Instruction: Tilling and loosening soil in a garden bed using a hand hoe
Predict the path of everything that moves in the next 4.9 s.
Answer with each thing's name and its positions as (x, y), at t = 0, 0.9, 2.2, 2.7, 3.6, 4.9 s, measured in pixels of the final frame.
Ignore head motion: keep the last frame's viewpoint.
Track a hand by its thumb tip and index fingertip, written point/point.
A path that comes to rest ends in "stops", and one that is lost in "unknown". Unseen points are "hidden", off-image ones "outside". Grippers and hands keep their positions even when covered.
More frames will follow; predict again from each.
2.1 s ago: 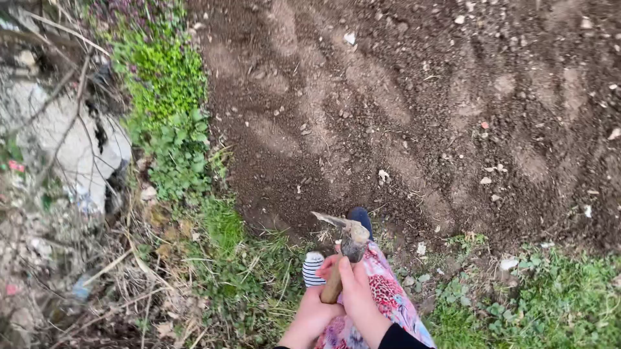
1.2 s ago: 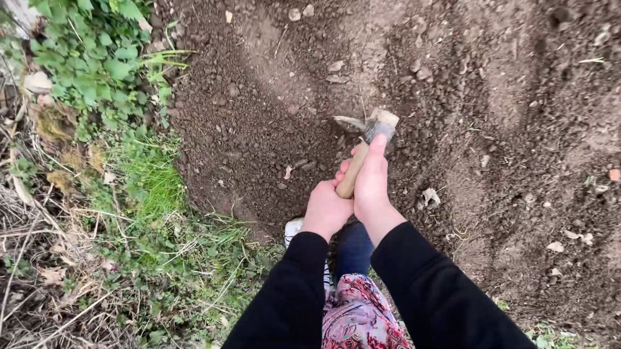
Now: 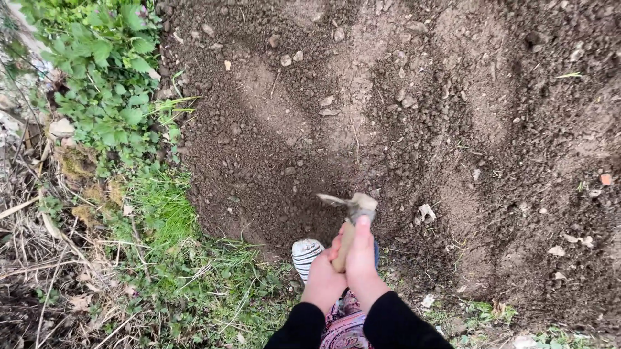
wooden-handled metal hoe: (358, 213) (375, 189) (356, 158) (438, 111) (373, 60) (382, 120)
left hand: (353, 269)/(356, 261) (366, 249)/(361, 246) (347, 225)/(340, 218) (428, 175)/(414, 172) (377, 132)/(372, 134) (388, 173)/(382, 174)
right hand: (366, 217)/(340, 232) (376, 192)/(356, 209) (348, 159)/(335, 176) (404, 118)/(416, 122) (348, 85)/(354, 89) (359, 143)/(366, 144)

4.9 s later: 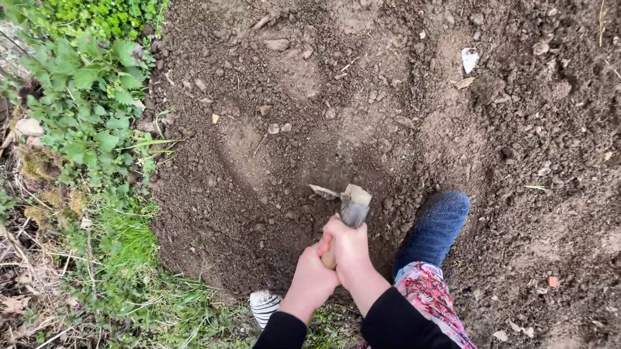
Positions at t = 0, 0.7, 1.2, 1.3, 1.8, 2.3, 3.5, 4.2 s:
wooden-handled metal hoe: (352, 212) (417, 136) (394, 141) (405, 117) (379, 138) (359, 167) (540, 85) (449, 101)
left hand: (348, 265)/(342, 266) (399, 194)/(400, 196) (384, 196)/(383, 199) (394, 182)/(381, 175) (367, 199)/(356, 197) (347, 215)/(336, 223) (516, 135)/(498, 165) (424, 138)/(411, 173)
right hand: (325, 232)/(331, 236) (384, 158)/(396, 161) (364, 165)/(375, 165) (373, 134)/(381, 135) (351, 160)/(356, 159) (334, 189)/(337, 186) (493, 105)/(498, 116) (410, 120)/(414, 132)

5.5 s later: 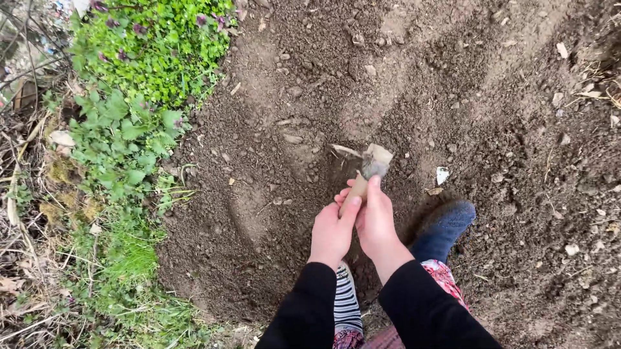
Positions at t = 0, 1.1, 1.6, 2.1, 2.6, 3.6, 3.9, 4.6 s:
wooden-handled metal hoe: (372, 169) (400, 156) (440, 148) (426, 175) (514, 109) (540, 56) (489, 95) (440, 31)
left hand: (359, 198)/(353, 214) (392, 179)/(383, 207) (418, 180)/(404, 204) (415, 196)/(400, 221) (509, 128)/(478, 157) (542, 78)/(504, 120) (481, 112)/(453, 142) (416, 95)/(416, 123)
right hand: (378, 176)/(349, 182) (400, 167)/(375, 188) (448, 154)/(411, 172) (432, 182)/(399, 196) (526, 118)/(474, 132) (544, 65)/(489, 95) (490, 107)/(446, 124) (449, 22)/(414, 62)

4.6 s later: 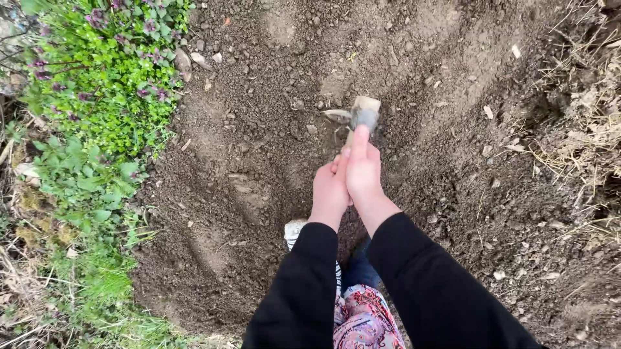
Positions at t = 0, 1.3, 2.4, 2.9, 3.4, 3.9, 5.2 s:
wooden-handled metal hoe: (364, 118) (330, 182) (369, 136) (455, 88) (469, 83) (498, 33) (414, 63)
left hand: (348, 167)/(350, 190) (319, 202)/(323, 221) (355, 169)/(354, 192) (449, 108)/(425, 144) (459, 102)/(432, 136) (487, 49)/(455, 94) (404, 83)/(395, 125)
right hand: (363, 125)/(337, 152) (331, 190)/(313, 211) (367, 139)/(345, 168) (462, 91)/(421, 121) (465, 89)/(425, 117) (493, 41)/(449, 74) (419, 67)/(386, 99)

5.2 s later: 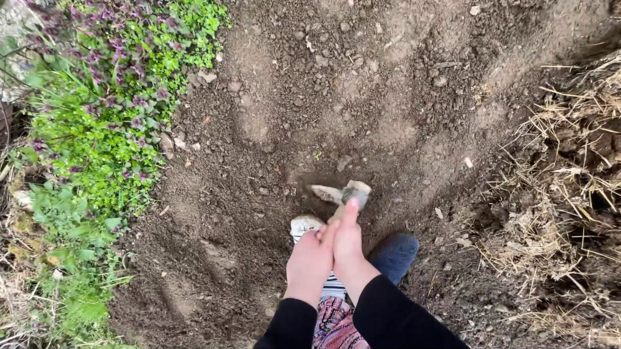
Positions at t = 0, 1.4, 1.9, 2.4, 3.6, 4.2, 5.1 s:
wooden-handled metal hoe: (353, 197) (235, 143) (312, 192) (345, 102) (381, 159) (500, 80) (570, 74)
left hand: (337, 222)/(331, 249) (265, 182)/(275, 194) (302, 217)/(309, 230) (322, 129)/(324, 158) (365, 180)/(364, 206) (480, 93)/(459, 128) (560, 70)/(514, 108)
right hand: (358, 200)/(329, 220) (221, 151)/(236, 172) (296, 219)/(292, 226) (320, 131)/(323, 135) (354, 179)/(359, 183) (455, 97)/(454, 109) (510, 88)/(507, 99)

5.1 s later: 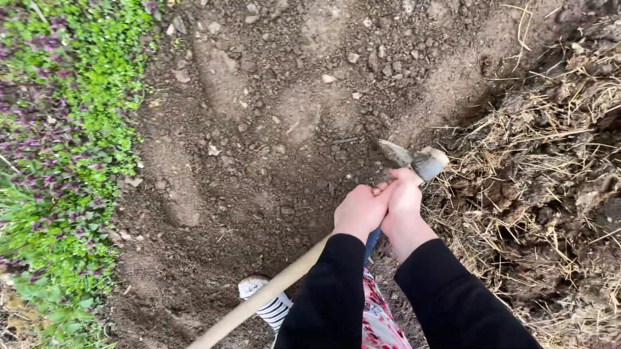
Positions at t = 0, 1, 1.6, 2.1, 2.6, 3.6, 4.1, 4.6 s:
wooden-handled metal hoe: (424, 168) (419, 117) (361, 145) (354, 109) (292, 148) (294, 91) (284, 49) (356, 48)
left hand: (396, 185)/(380, 204) (391, 135)/(375, 163) (332, 164)/(321, 192) (323, 127)/(315, 159) (277, 177)/(290, 202) (279, 128)/(293, 148) (270, 76)/(293, 104) (331, 89)/(336, 119)
right hand: (389, 171)/(390, 178) (391, 121)/(386, 135) (333, 151)/(330, 167) (328, 118)/(327, 133) (271, 156)/(273, 168) (272, 100)/(268, 125) (281, 57)/(282, 77) (360, 44)/(331, 74)

